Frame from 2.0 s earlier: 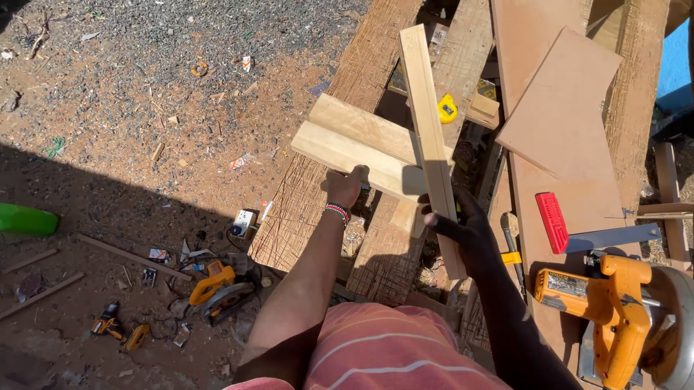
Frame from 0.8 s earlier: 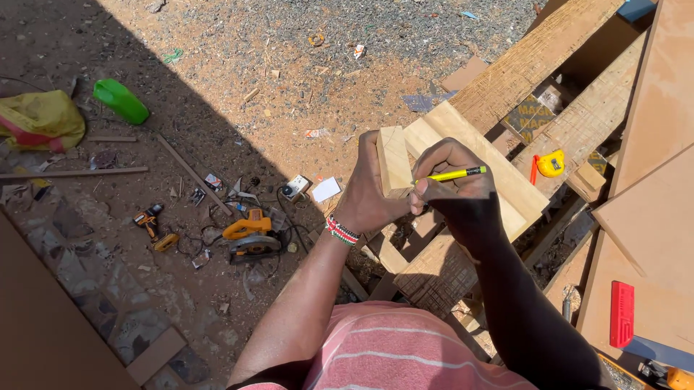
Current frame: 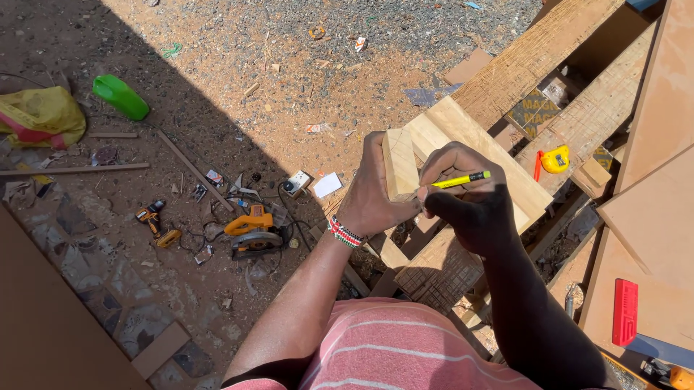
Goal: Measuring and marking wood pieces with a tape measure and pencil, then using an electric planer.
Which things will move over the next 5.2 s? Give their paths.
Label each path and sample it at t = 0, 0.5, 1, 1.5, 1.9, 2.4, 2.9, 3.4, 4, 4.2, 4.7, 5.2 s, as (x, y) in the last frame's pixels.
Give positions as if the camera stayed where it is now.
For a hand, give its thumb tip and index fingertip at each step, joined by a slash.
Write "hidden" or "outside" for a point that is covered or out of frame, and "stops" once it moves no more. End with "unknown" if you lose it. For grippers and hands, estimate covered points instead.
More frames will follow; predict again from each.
pale wooden plank: (400, 165) (408, 173) (405, 175) (398, 168) (384, 165) (366, 148) (387, 217) (401, 222) (412, 225) stops
yellow pencil: (458, 181) (455, 124) (455, 123) (450, 209) (469, 235) (487, 214) (434, 212) (484, 198) (471, 226) stops
left hand: (421, 199)/(396, 139) (423, 207)/(404, 144) (418, 207)/(401, 146) (419, 201)/(394, 136) (413, 199)/(380, 137) (397, 148)/(364, 133) (389, 178)/(377, 161) (389, 170)/(424, 193) (412, 155)/(426, 201) stops
right hand: (416, 193)/(426, 185) (417, 135)/(425, 130) (418, 134)/(425, 129) (411, 224)/(417, 213) (428, 245)/(438, 236) (448, 214)/(453, 210) (405, 196)/(414, 195) (442, 197)/(455, 191) (432, 224)/(447, 218) stops

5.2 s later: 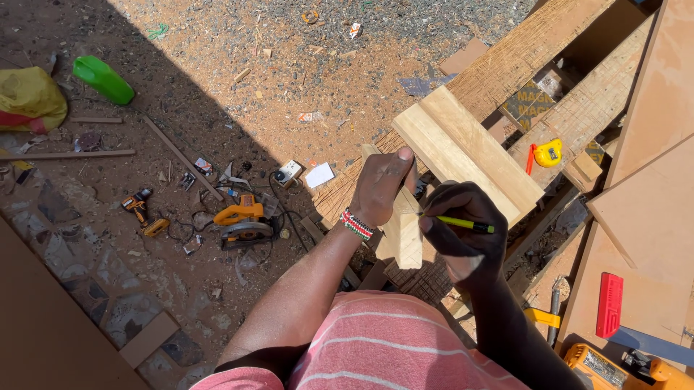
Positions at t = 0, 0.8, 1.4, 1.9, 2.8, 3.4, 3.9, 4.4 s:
pale wooden plank: (402, 220) (376, 190) (385, 211) (392, 244) (509, 94) (481, 172) stops
pale wooden plank: (483, 145) (483, 145) (483, 145) (483, 145) (483, 145) (479, 127) (495, 132) (414, 178)
yellow pencil: (460, 223) (446, 249) (441, 225) (465, 182) (508, 158) (517, 140) hidden hidden
left hand: (405, 146)/(415, 194) (371, 108)/(392, 159) (398, 125)/(407, 177) (403, 155)/(405, 201) (520, 218)/(530, 208) (354, 210)/(350, 214) (331, 229)/(330, 230) (380, 138)/(325, 62)
right hand: (418, 216)/(432, 214) (408, 242)/(418, 239) (402, 220)/(412, 217) (425, 172)/(434, 172) (479, 158)/(500, 144) (473, 154)/(495, 142) (517, 125)/(541, 140) (439, 148)/(420, 162)

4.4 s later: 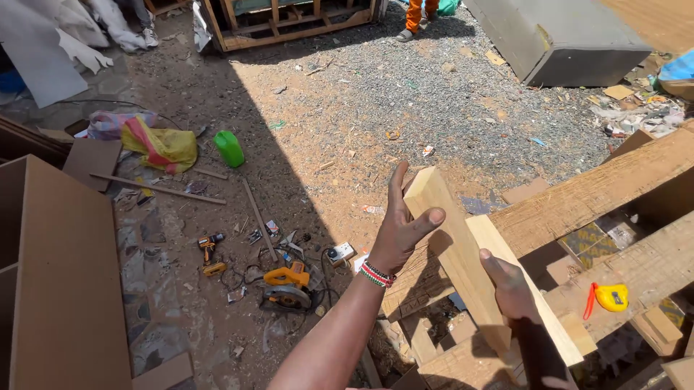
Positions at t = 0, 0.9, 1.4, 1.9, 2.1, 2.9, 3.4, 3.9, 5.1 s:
pale wooden plank: (461, 260) (391, 217) (378, 218) (372, 212) (365, 210) (369, 217) (364, 219) (369, 220) (358, 224)
yellow pencil: hidden (465, 238) (452, 254) (454, 254) (452, 247) (451, 207) (454, 208) (454, 226) (452, 242)
left hand: (440, 218)/(410, 164) (423, 245)/(402, 189) (423, 257)/(403, 194) (423, 260)/(407, 200) (427, 260)/(408, 201) (433, 272)/(418, 212) (430, 272)/(417, 211) (430, 265)/(416, 208) (426, 266)/(408, 203)
right hand: (486, 250)/(468, 260) (459, 235)/(437, 232) (426, 254)/(428, 249) (430, 255)/(429, 250) (428, 244)/(428, 243) (425, 209)/(428, 207) (427, 208)/(431, 207) (430, 225)/(432, 222) (425, 243)/(427, 239)

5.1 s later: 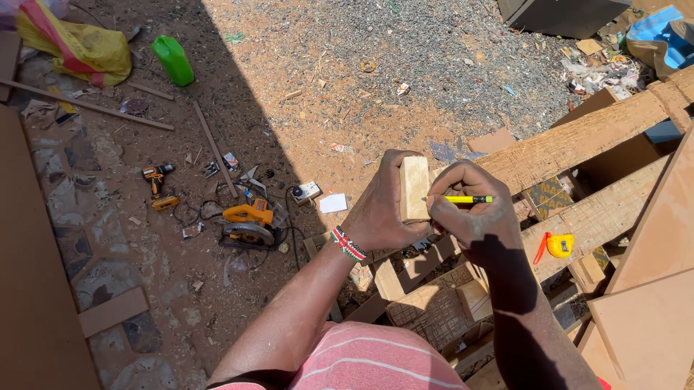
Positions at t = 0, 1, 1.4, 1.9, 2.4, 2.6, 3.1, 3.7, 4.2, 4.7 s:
pale wooden plank: (414, 190) (407, 191) (429, 234) (417, 265) (405, 296) (405, 296) (405, 299) (400, 251) (404, 250) (416, 273)
yellow pencil: (462, 199) (469, 231) (470, 222) (497, 254) (471, 300) (468, 300) (465, 303) (459, 301) (457, 293) (478, 238)
left hand: (425, 222)/(414, 151) (415, 161)/(391, 157) (393, 173)/(435, 180) (416, 193)/(432, 240) (412, 250)/(404, 259) (412, 248)/(396, 267) (412, 242)/(392, 264) (394, 181)/(405, 232) (402, 181)/(411, 231) (415, 207)/(422, 248)
right hand: (431, 199)/(433, 194) (453, 214)/(459, 213) (455, 204)/(459, 206) (464, 240)/(476, 238) (439, 295)/(443, 292) (438, 295)/(441, 293) (432, 298)/(435, 296) (421, 298)/(431, 293) (419, 286)/(428, 284) (445, 233)/(451, 235)

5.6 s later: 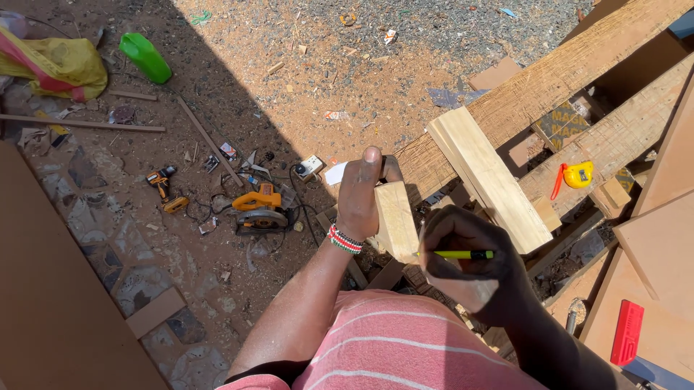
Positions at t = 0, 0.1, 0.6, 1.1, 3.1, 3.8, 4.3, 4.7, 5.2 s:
pale wooden plank: (395, 221) (387, 215) (336, 194) (392, 152) (304, 215) (274, 262) (304, 376) outside outside
yellow pencil: (458, 255) (444, 284) (469, 283) (521, 327) hidden hidden hidden outside hidden
left hand: (373, 157)/(397, 194) (362, 149)/(384, 190) (350, 177)/(343, 164) (366, 142)/(359, 152) (295, 222)/(285, 230) (252, 263)/(290, 240) (294, 379)/(309, 316) outside unknown
right hand: (415, 256)/(423, 261) (417, 283)/(424, 293) (446, 277)/(448, 280) (509, 316)/(511, 306) unknown

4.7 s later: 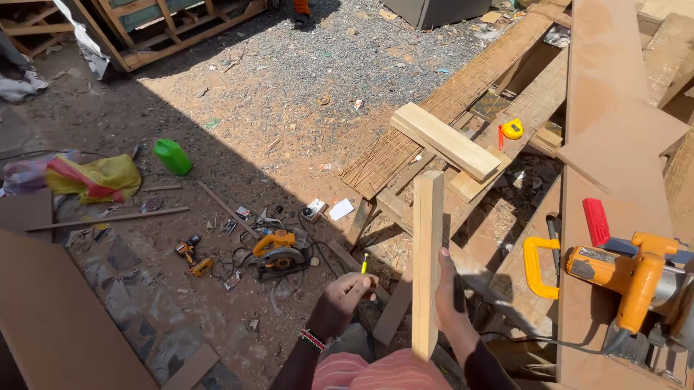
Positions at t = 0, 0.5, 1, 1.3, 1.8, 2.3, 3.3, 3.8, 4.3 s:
pale wooden plank: (427, 263) (496, 276) (488, 278) (490, 276) (391, 281) (322, 278) (324, 352) outside outside
right hand: (446, 251)/(445, 253) (497, 271)/(462, 286) (498, 273)/(460, 288) (494, 279)/(463, 293) (409, 297)/(412, 276) outside outside outside outside

